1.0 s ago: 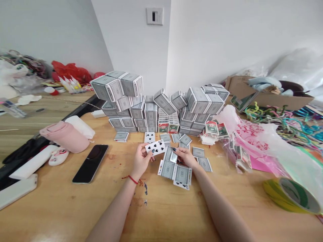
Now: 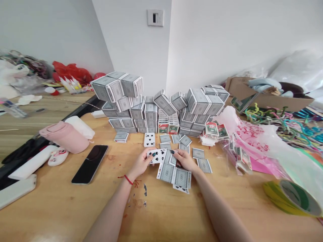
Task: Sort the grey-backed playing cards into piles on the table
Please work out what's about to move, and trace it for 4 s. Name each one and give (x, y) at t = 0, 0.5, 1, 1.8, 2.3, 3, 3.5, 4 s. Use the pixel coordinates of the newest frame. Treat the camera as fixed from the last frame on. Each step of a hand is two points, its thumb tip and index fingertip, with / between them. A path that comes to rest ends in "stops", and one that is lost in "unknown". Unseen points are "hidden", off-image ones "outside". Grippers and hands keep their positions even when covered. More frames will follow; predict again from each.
spade playing card: (157, 156) (159, 161) (161, 163) (163, 162) (163, 164) (163, 166) (160, 155) (161, 152)
interlocked grey-backed card panel: (173, 173) (177, 179) (182, 179) (184, 179) (184, 181) (177, 183) (174, 170) (173, 168)
left hand: (155, 156)/(157, 151) (156, 159)/(158, 155) (159, 160)/(161, 157) (161, 158)/(161, 156) (162, 160)/(162, 159) (163, 161)/(164, 158) (158, 150)/(159, 148) (161, 145)/(161, 149)

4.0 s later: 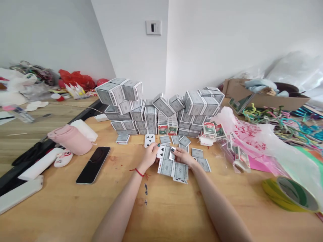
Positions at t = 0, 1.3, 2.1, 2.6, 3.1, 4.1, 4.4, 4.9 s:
spade playing card: (161, 151) (173, 152) (177, 154) hidden hidden (176, 149) (179, 152) (178, 156)
interlocked grey-backed card panel: (173, 167) (176, 165) (175, 165) (173, 160) (173, 159) (175, 160) (176, 163) (175, 166)
left hand: (160, 145)/(160, 149) (166, 148)/(166, 149) (166, 148)/(167, 149) (166, 144)/(166, 146) (166, 143)/(166, 146) (165, 146)/(170, 148) (168, 151)/(172, 150) (170, 153)/(168, 155)
right hand: (173, 151)/(170, 152) (175, 153)/(177, 156) (176, 150)/(176, 153) (177, 149)/(176, 149) (176, 148)/(173, 146) (176, 148)/(177, 149) (175, 150)/(176, 151) (174, 152)/(175, 153)

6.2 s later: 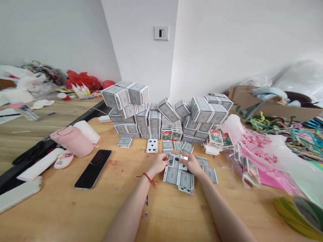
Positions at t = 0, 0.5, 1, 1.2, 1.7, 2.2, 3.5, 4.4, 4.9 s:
spade playing card: (182, 165) (181, 165) (181, 165) (181, 165) (180, 165) (181, 166) (182, 157) hidden hidden
interlocked grey-backed card panel: (179, 175) (177, 174) (177, 175) (177, 175) (177, 176) (177, 176) (176, 163) (175, 156) (175, 161)
left hand: (173, 162)/(169, 162) (171, 161)/(171, 157) (171, 159)/(171, 155) (172, 158)/(172, 155) (172, 158)/(171, 157) (171, 157)/(169, 158) (165, 149)/(169, 154) (172, 155)/(168, 145) (169, 153)/(171, 146)
right hand: (178, 159)/(178, 161) (177, 160)/(177, 162) (177, 160)/(175, 161) (176, 160)/(174, 160) (176, 160)/(175, 161) (176, 161)/(176, 162) (184, 154)/(183, 153) (190, 149)/(178, 153) (186, 150)/(178, 153)

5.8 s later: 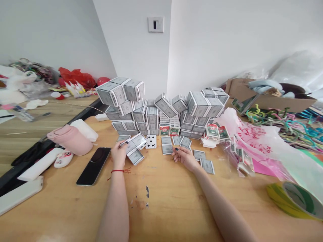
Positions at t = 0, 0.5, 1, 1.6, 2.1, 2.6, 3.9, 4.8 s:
grey-backed spade playing card: (151, 141) (151, 141) (151, 140) (167, 147) (177, 149) (179, 146) (175, 148) (175, 150)
folded grey-backed card: (167, 149) (167, 149) (167, 149) (167, 149) (170, 151) (172, 153) (163, 143) (163, 144)
left hand: (128, 144)/(127, 141) (134, 144)/(135, 139) (156, 148)/(158, 145) (163, 152)/(168, 151) (171, 158)/(172, 144) (172, 159)/(170, 144) (164, 151)/(159, 141) (164, 151)/(161, 142)
right hand: (177, 150)/(175, 151) (176, 151)/(174, 152) (175, 152)/(173, 153) (181, 148)/(177, 147) (181, 150)/(184, 143) (184, 148)/(184, 145) (180, 154)/(182, 145) (180, 156)/(182, 142)

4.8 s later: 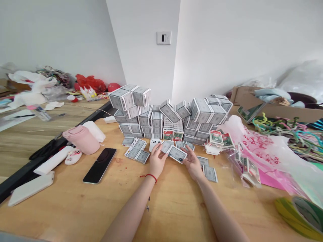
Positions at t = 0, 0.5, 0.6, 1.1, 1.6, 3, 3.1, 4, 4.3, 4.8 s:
grey-backed spade playing card: (177, 154) (176, 157) (176, 157) (176, 157) (178, 156) (177, 160) (175, 157) (174, 152) stops
folded grey-backed card: (166, 148) (163, 152) (163, 153) (162, 155) (162, 155) (169, 157) (167, 155) (165, 152) stops
left hand: (167, 154)/(164, 145) (162, 152)/(160, 145) (162, 152)/(160, 144) (160, 150)/(159, 148) (159, 149)/(159, 149) (171, 159)/(169, 149) (169, 158)/(167, 148) (168, 156)/(164, 145) stops
right hand: (182, 160)/(185, 147) (181, 159)/(181, 155) (181, 158)/(181, 155) (182, 157)/(182, 155) (183, 156)/(182, 154) (182, 157)/(180, 156) (187, 156)/(185, 154) (189, 155)/(189, 148) (187, 156)/(187, 149) (186, 156)/(187, 148)

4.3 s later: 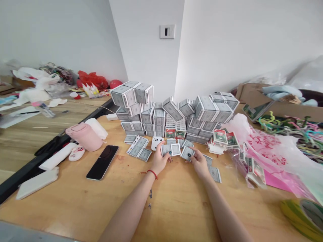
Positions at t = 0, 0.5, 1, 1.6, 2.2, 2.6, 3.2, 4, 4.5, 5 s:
grey-backed spade playing card: (175, 149) (174, 150) (176, 152) (176, 151) (175, 149) (174, 153) (174, 153) (173, 152) (173, 153) (172, 156)
folded grey-backed card: (188, 153) (187, 153) (187, 154) (186, 151) (185, 149) (184, 153) (184, 154) (183, 153) (182, 154) (179, 157)
left hand: (169, 153)/(165, 142) (168, 154)/(164, 142) (169, 155)/(165, 142) (168, 154)/(166, 143) (167, 152)/(164, 141) (166, 154)/(164, 143) (166, 154)/(163, 143) (165, 154)/(164, 142) (165, 155)/(165, 147) (167, 158)/(168, 150)
right hand: (190, 155)/(189, 148) (189, 155)/(189, 147) (188, 156)/(190, 147) (189, 154)/(191, 144) (186, 152)/(188, 143) (186, 154)/(188, 145) (186, 155)/(187, 146) (186, 154)/(188, 145) (183, 155)/(185, 147) (180, 157)/(181, 151)

